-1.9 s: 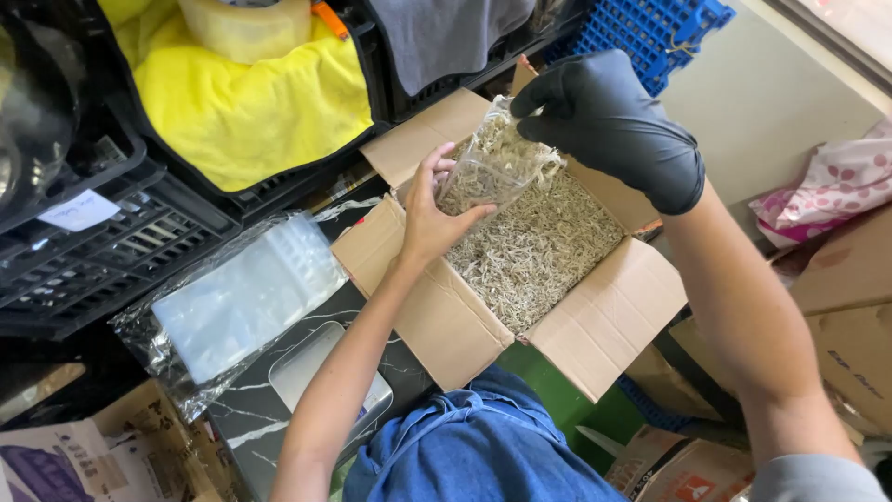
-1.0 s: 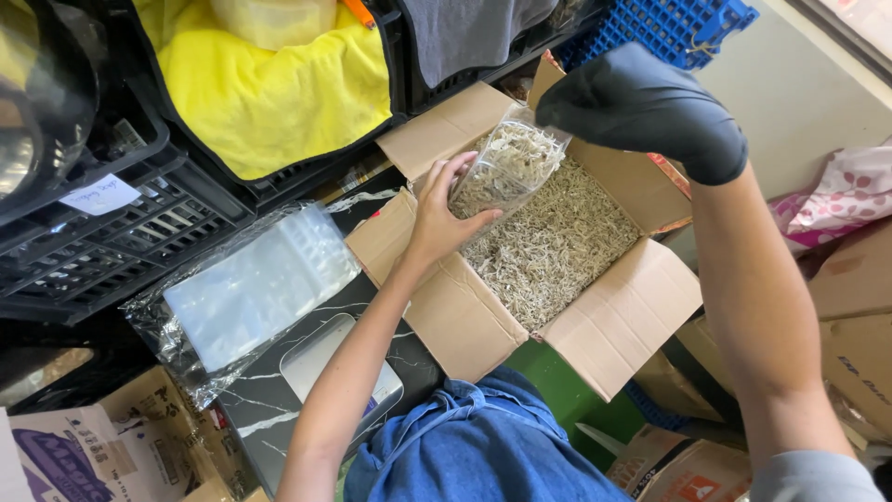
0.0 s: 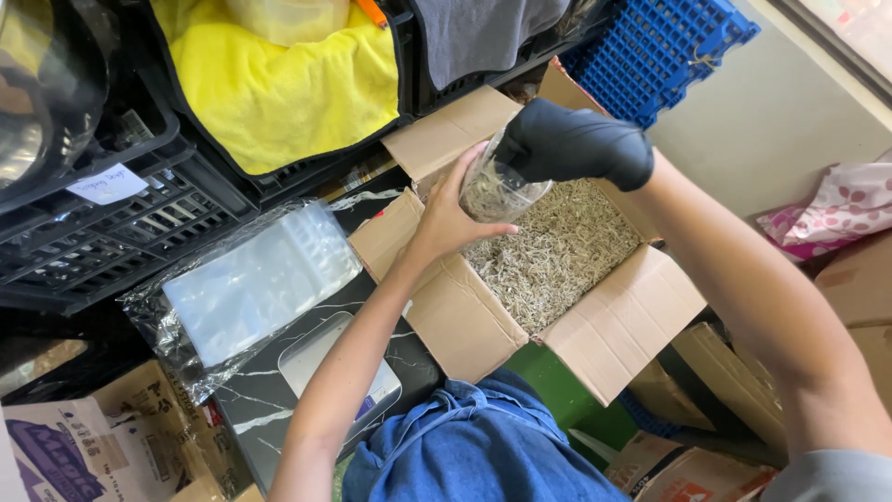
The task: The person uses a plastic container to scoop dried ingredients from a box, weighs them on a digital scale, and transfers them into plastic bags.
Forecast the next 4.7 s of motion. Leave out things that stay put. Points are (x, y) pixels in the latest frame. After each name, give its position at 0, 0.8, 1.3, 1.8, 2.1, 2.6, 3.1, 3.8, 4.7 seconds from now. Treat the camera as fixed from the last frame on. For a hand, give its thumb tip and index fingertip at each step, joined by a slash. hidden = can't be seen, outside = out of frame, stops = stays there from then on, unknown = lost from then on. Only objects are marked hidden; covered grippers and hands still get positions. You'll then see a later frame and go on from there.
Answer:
clear zip bag of dried shreds: (495, 188) (492, 188) (371, 217) (288, 394) (289, 402) (282, 420) (281, 413) (297, 401) (297, 401)
left hand: (518, 234)/(485, 139) (513, 209)/(483, 148) (409, 234)/(341, 174) (335, 381)/(254, 378) (326, 413)/(228, 411) (302, 423)/(220, 435) (286, 419)/(227, 415) (301, 426)/(217, 425) (280, 436)/(211, 422)
right hand: (507, 177)/(505, 167) (517, 175)/(502, 185) (363, 192)/(346, 175) (238, 390)/(222, 402) (244, 392)/(225, 395) (241, 413)/(228, 406) (266, 396)/(250, 397) (287, 389)/(281, 375) (285, 404)/(289, 389)

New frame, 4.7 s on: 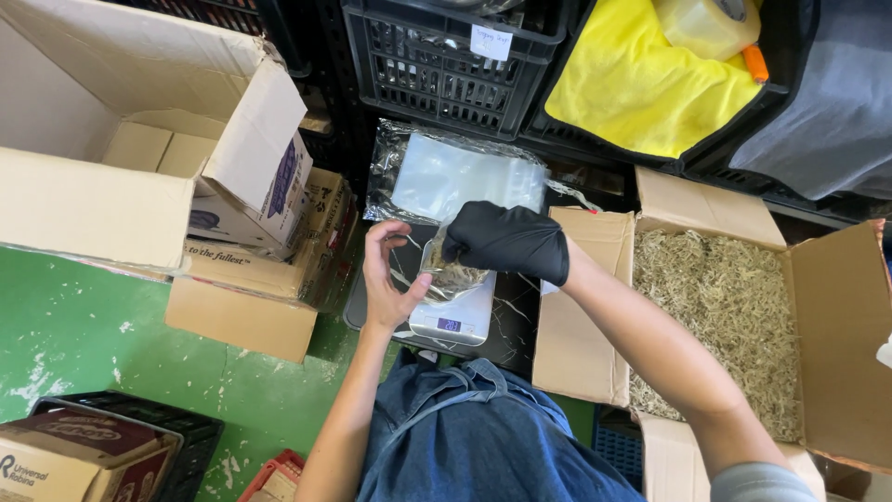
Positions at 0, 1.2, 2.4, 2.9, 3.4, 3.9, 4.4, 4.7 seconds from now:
left hand: (434, 273)/(401, 225) (462, 156)/(499, 138) (420, 224)/(438, 199) (407, 228)/(427, 211) (393, 221)/(415, 204) (392, 217)/(416, 202) (392, 217)/(416, 203) (420, 201)/(431, 178)
right hand: (451, 259)/(459, 253) (617, 223)/(609, 209) (482, 209)/(495, 236) (443, 272)/(444, 248) (458, 255)/(463, 242) (461, 242)/(463, 225) (464, 249)/(465, 231) (485, 239)/(486, 217)

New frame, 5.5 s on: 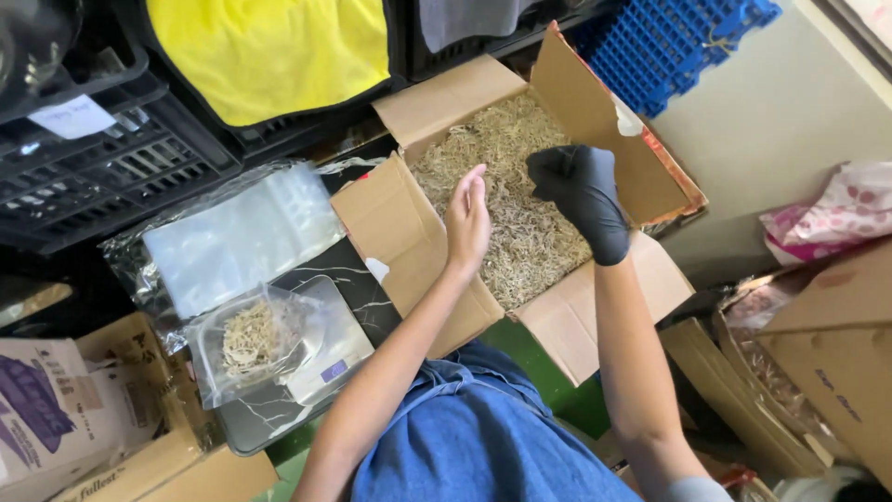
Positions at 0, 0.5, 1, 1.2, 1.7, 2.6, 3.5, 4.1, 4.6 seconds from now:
clear zip bag of dried shreds: (254, 342) (254, 342) (271, 339) (265, 324) (267, 346) (277, 323) (292, 326) (260, 345) (0, 471)
left hand: (479, 179)/(486, 165) (208, 356)/(186, 320) (300, 365)/(294, 361) (283, 358)/(284, 356) (314, 339)/(285, 327) (212, 314)/(221, 311) (233, 327)/(240, 326) (231, 337)/(241, 346) outside
right hand: (529, 175)/(530, 168) (283, 281)/(253, 255) (265, 368)/(277, 353) (250, 342)/(269, 337) (240, 368)/(224, 348) (274, 283)/(272, 272) (288, 284)/(290, 277) (217, 323)/(231, 332) outside/(9, 397)

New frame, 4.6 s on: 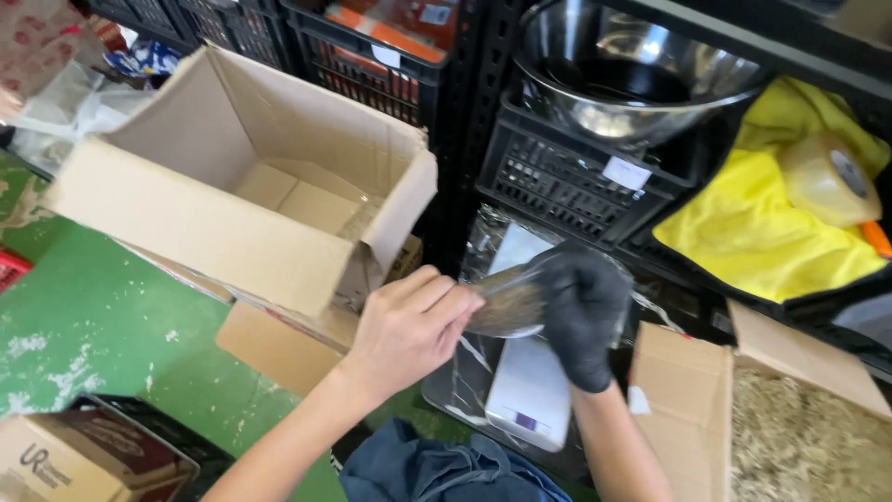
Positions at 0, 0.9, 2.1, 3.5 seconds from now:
clear zip bag of dried shreds: (507, 303) (321, 157) (378, 210) hidden
clear plastic zip bag: hidden hidden (550, 258) (636, 304)
left hand: (473, 301)/(464, 314) (313, 180)/(331, 162) (508, 253)/(520, 247) (633, 390)/(638, 346)
right hand: (561, 258)/(545, 276) (269, 144)/(276, 150) (541, 280)/(560, 256) (667, 337)/(671, 344)

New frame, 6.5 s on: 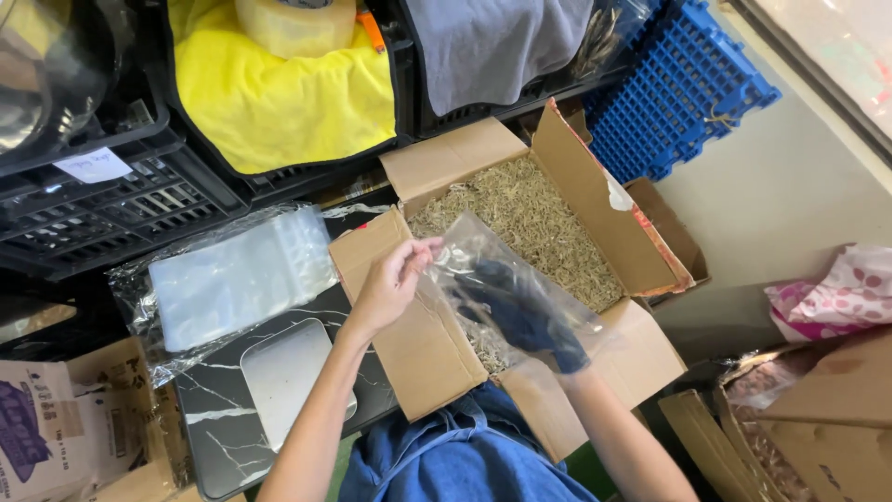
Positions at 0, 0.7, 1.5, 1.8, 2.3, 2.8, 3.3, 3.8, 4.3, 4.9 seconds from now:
clear plastic zip bag: (509, 296) (456, 265) (393, 164) (381, 150) (415, 152) (374, 139) (375, 120) (482, 201) (482, 220) (482, 221)
handful of dried shreds: hidden hidden hidden hidden hidden hidden (488, 233) (555, 212) (534, 188) (534, 212)
left hand: (430, 252)/(434, 261) (492, 338)/(509, 257) (405, 180)/(307, 120) (385, 163)/(289, 111) (426, 170)/(344, 102) (356, 141)/(277, 83) (337, 127)/(262, 63) (497, 228)/(485, 169) (524, 264)/(513, 201) (527, 268)/(510, 210)
right hand: (452, 302)/(457, 274) (479, 272)/(474, 229) (445, 234)/(442, 201) (446, 269)/(452, 234) (440, 300)/(429, 248) (437, 281)/(428, 269) (490, 243)/(482, 213) (559, 218)/(560, 184) (527, 214)/(530, 171) (529, 209)/(530, 175)

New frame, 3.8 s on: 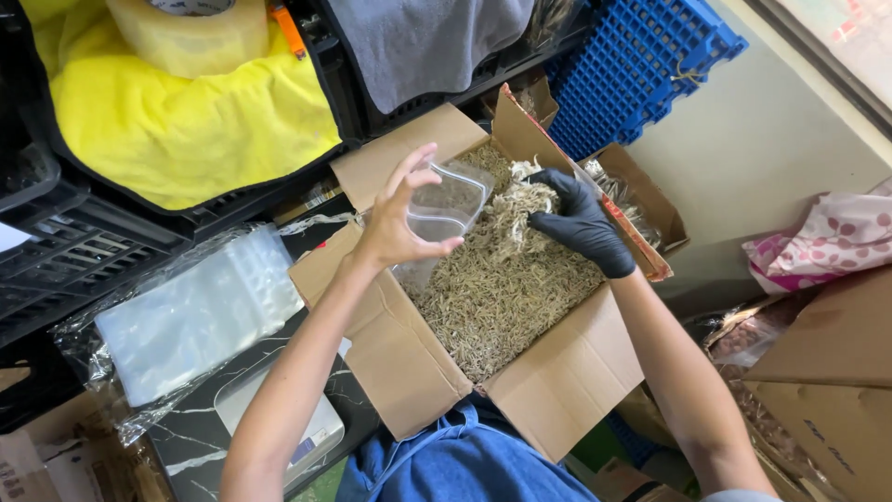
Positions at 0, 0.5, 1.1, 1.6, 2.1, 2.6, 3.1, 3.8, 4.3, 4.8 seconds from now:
clear plastic zip bag: (439, 216) (443, 235) (443, 234) (445, 231) (444, 231) (439, 243) (442, 240) (448, 242) (457, 252) (452, 245)
handful of dried shreds: (521, 212) (493, 194) (496, 222) (507, 225) (515, 219) (495, 247) (446, 264) (440, 274) stops
left hand: (459, 242)/(437, 181) (494, 276)/(472, 212) (497, 279)/(471, 219) (500, 279)/(473, 221) (512, 282)/(485, 223) (520, 289)/(491, 228) (508, 283)/(476, 218) (499, 278)/(470, 210) (496, 286)/(469, 224) (491, 284)/(463, 216)
right hand: (526, 217)/(523, 182) (489, 223)/(487, 177) (490, 219)/(486, 183) (517, 188)/(501, 166) (517, 257)/(533, 175) (514, 255)/(491, 236) (499, 241)/(486, 236) (491, 274)/(494, 259) (470, 197)/(456, 171) (479, 198)/(477, 194)

